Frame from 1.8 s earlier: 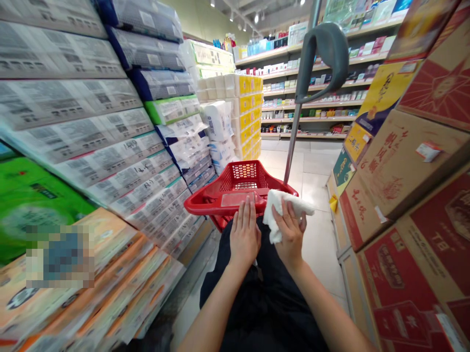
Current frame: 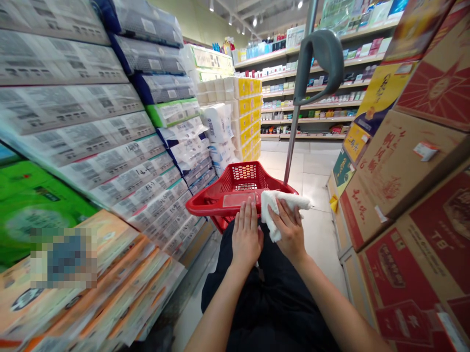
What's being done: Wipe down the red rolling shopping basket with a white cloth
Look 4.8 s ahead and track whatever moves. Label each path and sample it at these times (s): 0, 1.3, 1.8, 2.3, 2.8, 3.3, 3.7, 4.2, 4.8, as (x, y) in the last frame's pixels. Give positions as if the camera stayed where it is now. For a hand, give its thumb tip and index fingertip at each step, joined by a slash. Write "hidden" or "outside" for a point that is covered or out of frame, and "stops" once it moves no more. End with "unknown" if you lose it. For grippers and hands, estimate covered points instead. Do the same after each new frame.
white cloth: (278, 207) (272, 208) (292, 203) (291, 204) (271, 209) (287, 205) (293, 204) (269, 210) (283, 206)
right hand: (274, 222)/(268, 206) (265, 225)/(260, 207) (288, 216)/(287, 198) (288, 219)/(284, 203) (264, 225)/(259, 210) (277, 221)/(275, 203) (289, 218)/(286, 202) (262, 227)/(257, 211) (273, 222)/(268, 206)

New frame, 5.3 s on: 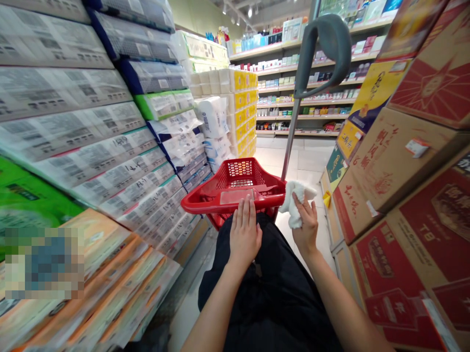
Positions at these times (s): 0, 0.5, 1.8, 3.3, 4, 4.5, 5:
white cloth: (296, 198) (277, 204) (269, 205) (272, 205) (277, 206) (286, 201) (287, 199)
right hand: (294, 212)/(293, 195) (271, 220)/(264, 206) (260, 222)/(255, 208) (264, 223)/(257, 208) (267, 223)/(259, 208) (270, 217)/(264, 200) (278, 216)/(272, 198)

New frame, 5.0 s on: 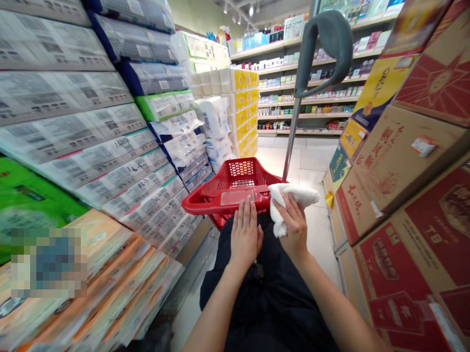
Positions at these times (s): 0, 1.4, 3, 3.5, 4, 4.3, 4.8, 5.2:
white cloth: (288, 199) (285, 198) (203, 190) (223, 193) (268, 183) (278, 185) (270, 188) (272, 204)
red rolling shopping basket: (241, 183) (240, 189) hidden hidden hidden (257, 188) (261, 190) (264, 205)
left hand: (257, 225)/(253, 201) (243, 223)/(246, 198) unknown
right hand: (278, 217)/(272, 199) (289, 193)/(281, 189) (202, 202)/(191, 192) (220, 207)/(208, 205) (269, 193)/(253, 191) (280, 194)/(262, 189) (272, 194)/(259, 187) (277, 208)/(264, 200)

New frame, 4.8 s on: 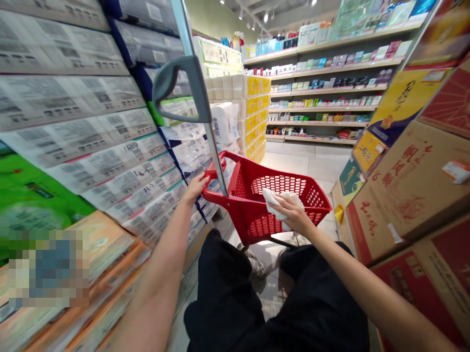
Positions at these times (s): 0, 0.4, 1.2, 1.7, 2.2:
white cloth: (280, 204) (281, 222) (229, 187) (207, 201) (199, 168)
red rolling shopping basket: (268, 203) (272, 221) (273, 239) (271, 238) (273, 243)
left hand: (211, 177)/(211, 172) (203, 192)/(203, 184) (215, 239)/(231, 234) (216, 233)/(238, 233) (215, 231)/(237, 232)
right hand: (281, 211)/(268, 203) (285, 226)/(272, 217) (232, 216)/(212, 220) (207, 220)/(192, 221) (201, 203)/(177, 203)

